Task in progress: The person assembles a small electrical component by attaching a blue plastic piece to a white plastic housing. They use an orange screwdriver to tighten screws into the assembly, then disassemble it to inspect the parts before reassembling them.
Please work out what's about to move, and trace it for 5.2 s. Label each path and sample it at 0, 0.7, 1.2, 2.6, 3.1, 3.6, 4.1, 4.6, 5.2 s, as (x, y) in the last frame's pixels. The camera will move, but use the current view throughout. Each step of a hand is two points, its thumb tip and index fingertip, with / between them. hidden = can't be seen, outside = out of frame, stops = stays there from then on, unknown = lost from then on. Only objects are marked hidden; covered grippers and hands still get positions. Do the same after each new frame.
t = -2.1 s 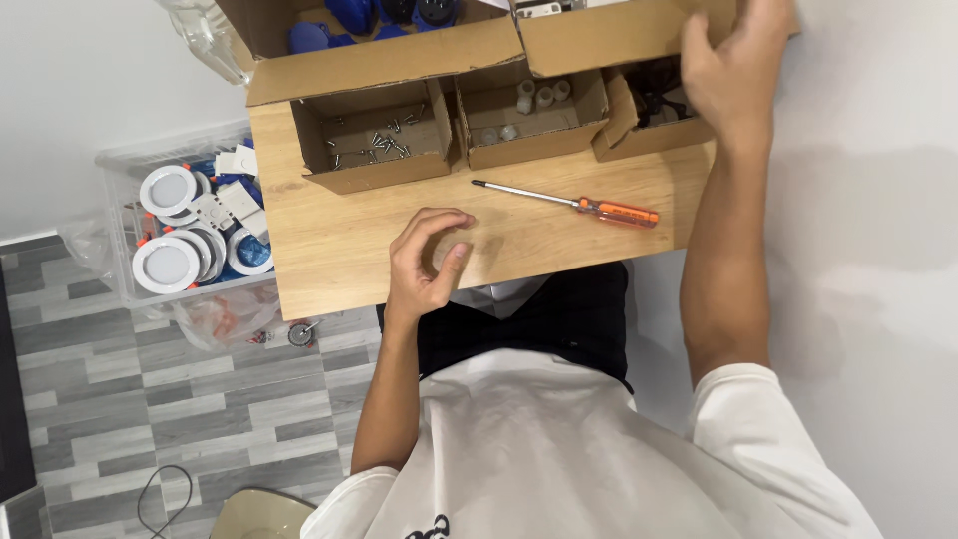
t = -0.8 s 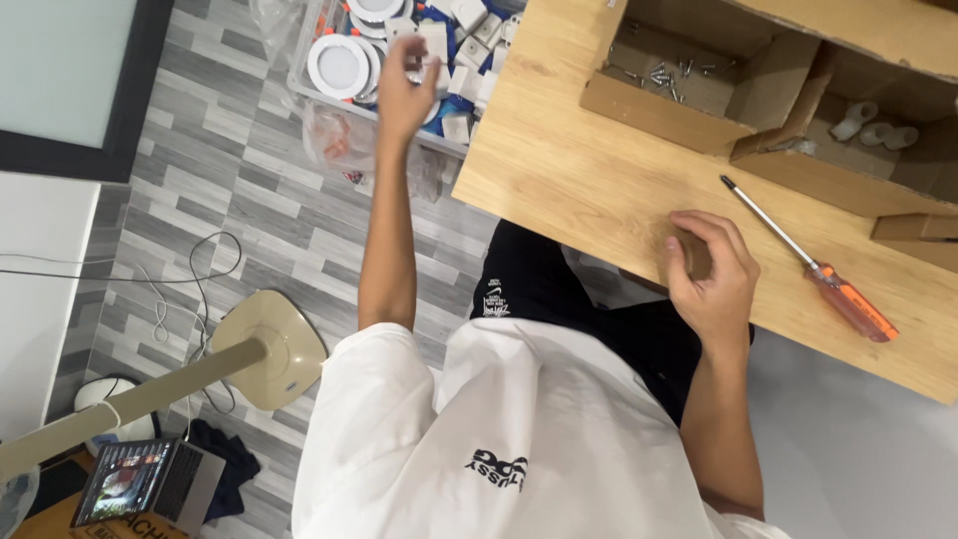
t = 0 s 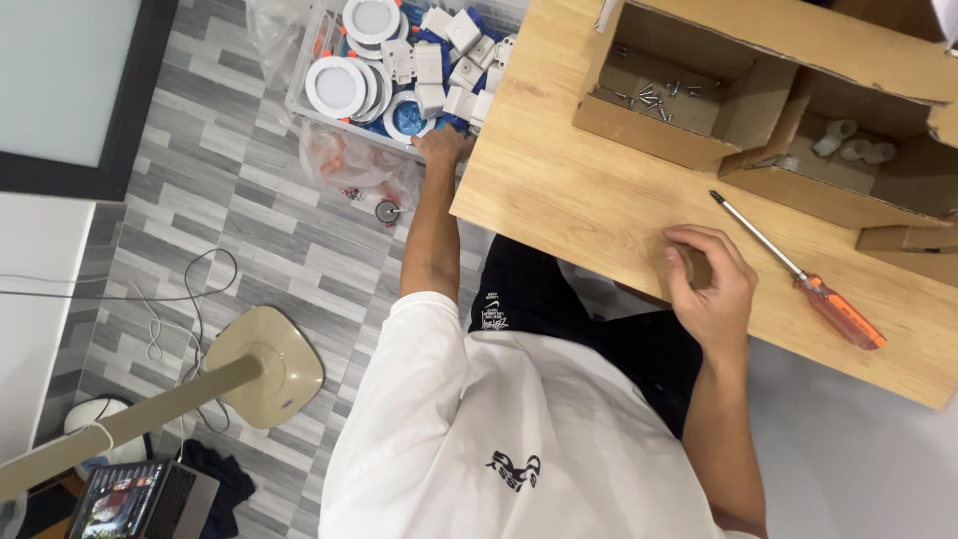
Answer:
white and blue plastic housing: hidden (424, 121) (530, 178) (685, 258) (685, 257) (686, 267) stops
left hand: (472, 137)/(454, 135) (421, 106)/(418, 93) (543, 221)/(496, 175) (717, 286)/(727, 275) (706, 287)/(724, 266) (712, 287)/(732, 278) (696, 281)/(723, 300) (690, 269)/(719, 291) (711, 295)/(711, 269)
right hand: (671, 253)/(670, 243) (676, 263)/(675, 254) (683, 266)/(682, 256) (660, 285)/(706, 241) (660, 286)/(704, 241) (659, 288)/(705, 242) (663, 287)/(709, 240) (659, 287)/(702, 245) (655, 289)/(700, 246)

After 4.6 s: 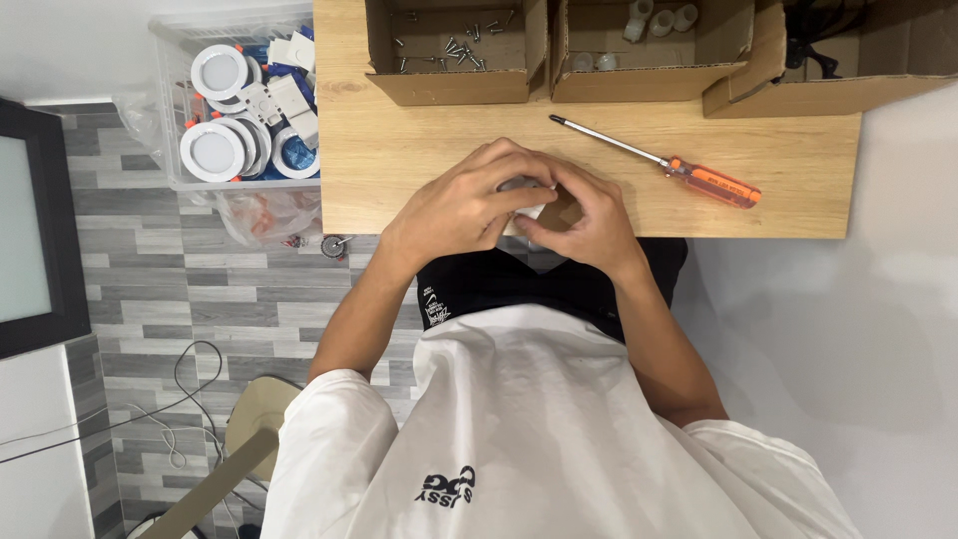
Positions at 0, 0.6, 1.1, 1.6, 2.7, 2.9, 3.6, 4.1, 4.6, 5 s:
orange-handled screwdriver: (669, 165) (669, 165) (669, 165) (669, 165) (669, 165) (669, 165) (669, 169) (708, 215) (671, 223) (663, 224)
white and blue plastic housing: (521, 205) (523, 200) (516, 199) (519, 197) (515, 195) (510, 197) (492, 165) (512, 178) stops
left hand: (523, 198)/(555, 208) (552, 214)/(543, 189) (534, 211)/(543, 204) (545, 175)/(548, 170) (602, 174)/(595, 158) (553, 224)/(547, 225) (506, 217)/(507, 143) (543, 214)/(505, 157) stops
right hand: (514, 225)/(529, 170) (514, 228)/(530, 171) (514, 230)/(531, 171) (517, 230)/(532, 175) (530, 233)/(551, 173) (629, 209)/(662, 169) (692, 197)/(715, 179) (768, 234)/(768, 224) (726, 235)/(734, 227) (720, 233)/(720, 226)

